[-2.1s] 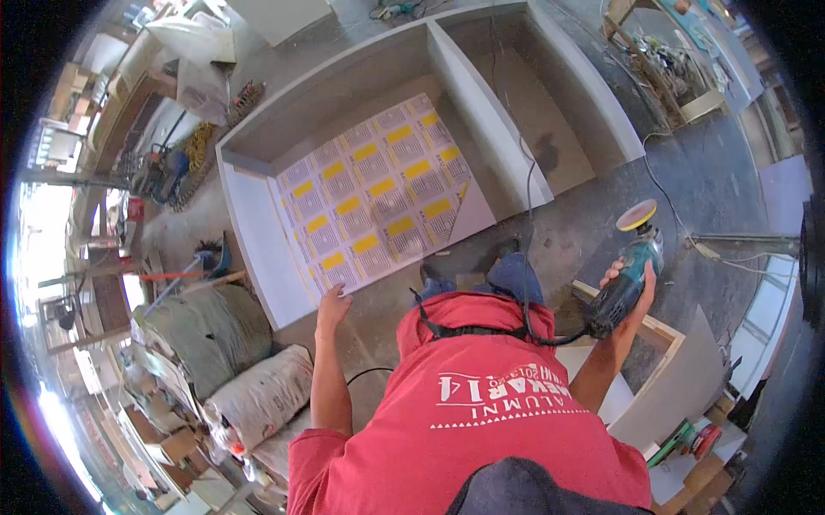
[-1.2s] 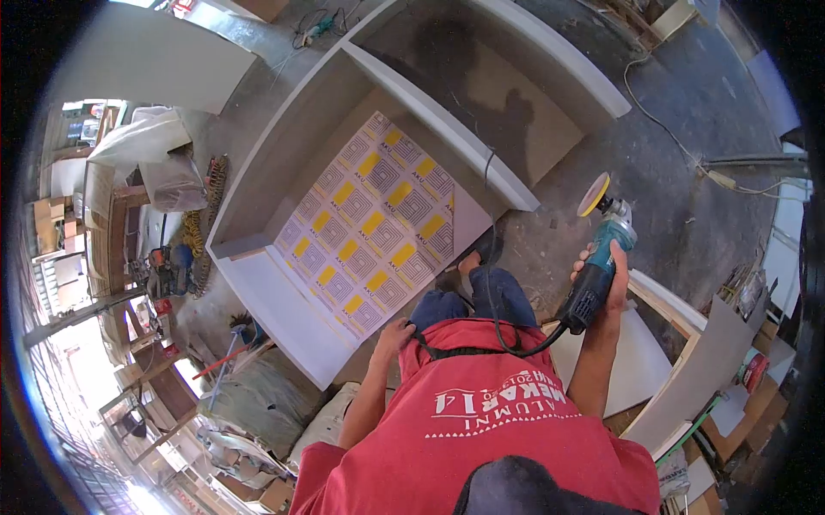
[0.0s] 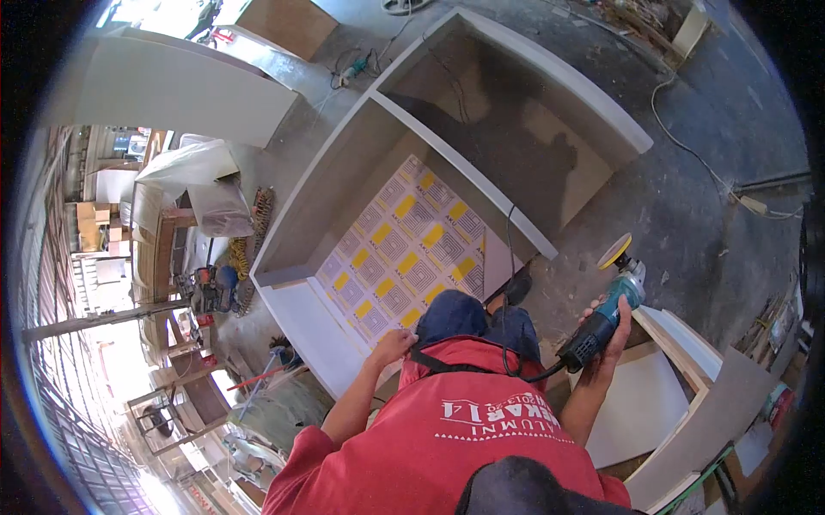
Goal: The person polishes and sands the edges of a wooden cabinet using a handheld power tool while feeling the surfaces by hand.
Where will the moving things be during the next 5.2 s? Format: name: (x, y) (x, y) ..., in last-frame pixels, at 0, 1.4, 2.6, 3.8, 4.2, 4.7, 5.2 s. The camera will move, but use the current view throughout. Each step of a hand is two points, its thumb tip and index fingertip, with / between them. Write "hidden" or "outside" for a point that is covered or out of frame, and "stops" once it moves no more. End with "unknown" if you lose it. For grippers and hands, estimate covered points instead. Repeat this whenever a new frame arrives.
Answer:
teal angle grinder with yellow sanding pad: (612, 306) (555, 281) (449, 143) (485, 176) (451, 146) (495, 188) (533, 228)
black power cord: (511, 277) (436, 200) (430, 137) (434, 160) (416, 85) (423, 180) (404, 205)
left hand: (417, 336)/(409, 346) (422, 92)/(423, 93) (392, 91)/(379, 83) (394, 101)/(388, 93) (394, 102)/(389, 95) (385, 105)/(384, 100) (390, 100)/(381, 100)
right hand: (626, 293)/(606, 296) (567, 273)/(552, 274) (436, 143)/(453, 147) (471, 174)/(491, 182) (439, 145)/(459, 152) (481, 184)/(500, 194) (518, 222)/(536, 235)

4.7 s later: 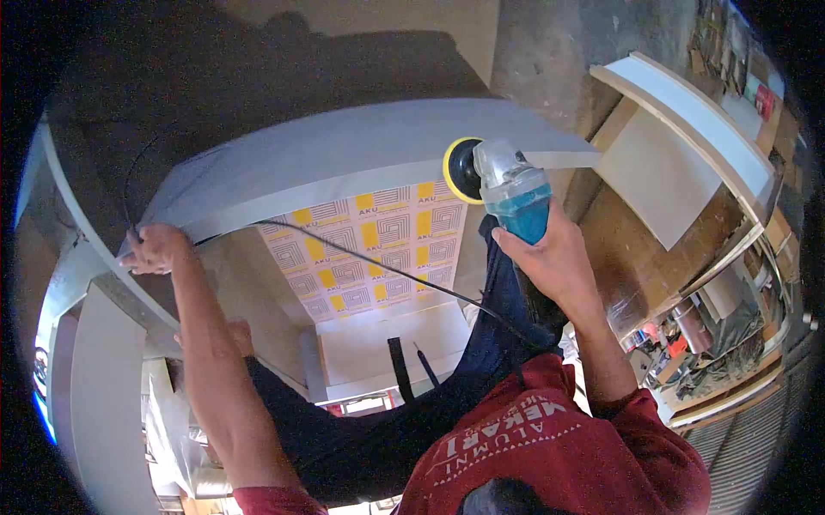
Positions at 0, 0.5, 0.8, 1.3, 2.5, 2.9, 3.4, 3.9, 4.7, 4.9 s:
teal angle grinder with yellow sanding pad: (518, 206) (593, 198) (651, 224) (615, 219) (353, 225) (505, 214) (595, 202) (589, 202) (569, 189) (535, 189)
black power cord: (335, 246) (347, 298) (369, 309) (347, 217) (225, 237) (385, 213) (369, 215) (370, 236) (373, 216) (393, 210)
left hand: (143, 233)/(133, 228) (137, 223)/(133, 235) (139, 217)/(136, 238) (131, 237)/(122, 256) (136, 242)/(126, 266) (136, 240)/(134, 257) (125, 240)/(131, 265) stops
right hand: (499, 233)/(530, 203) (578, 215)/(596, 196) (636, 234)/(650, 219) (600, 243)/(616, 220) (345, 269)/(374, 216) (489, 248)/(520, 209) (585, 216)/(599, 197) (575, 221)/(597, 201) (557, 210)/(574, 182) (528, 218)/(548, 185)

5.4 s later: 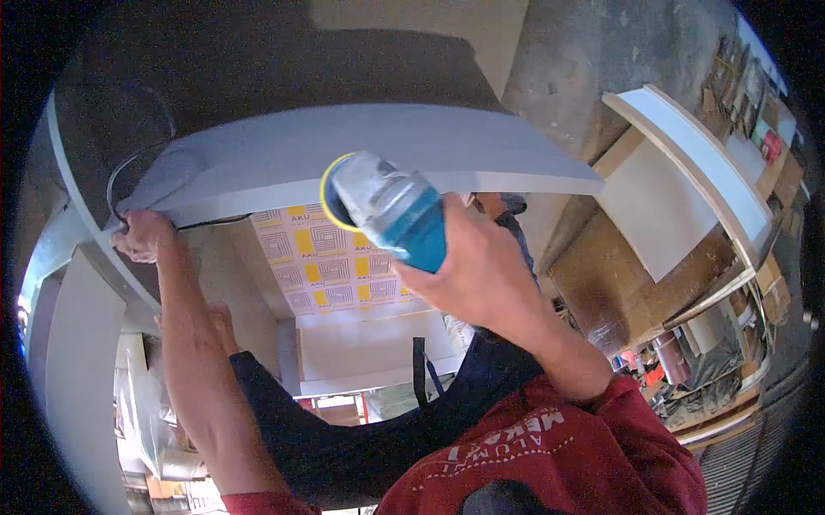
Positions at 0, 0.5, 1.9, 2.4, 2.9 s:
teal angle grinder with yellow sanding pad: (405, 221) (576, 215) (633, 244) (602, 229) (630, 225)
black power cord: (213, 223) (357, 215) (480, 199) (484, 203) (491, 210)
left hand: (122, 211)/(120, 230) (115, 211)/(114, 231) (374, 121)/(363, 106) (338, 114)/(326, 105) (328, 117)/(316, 107)
right hand: (406, 260)/(448, 218) (566, 239)/(587, 217) (626, 257)/(635, 240) (597, 249)/(612, 223) (623, 241)/(634, 225)

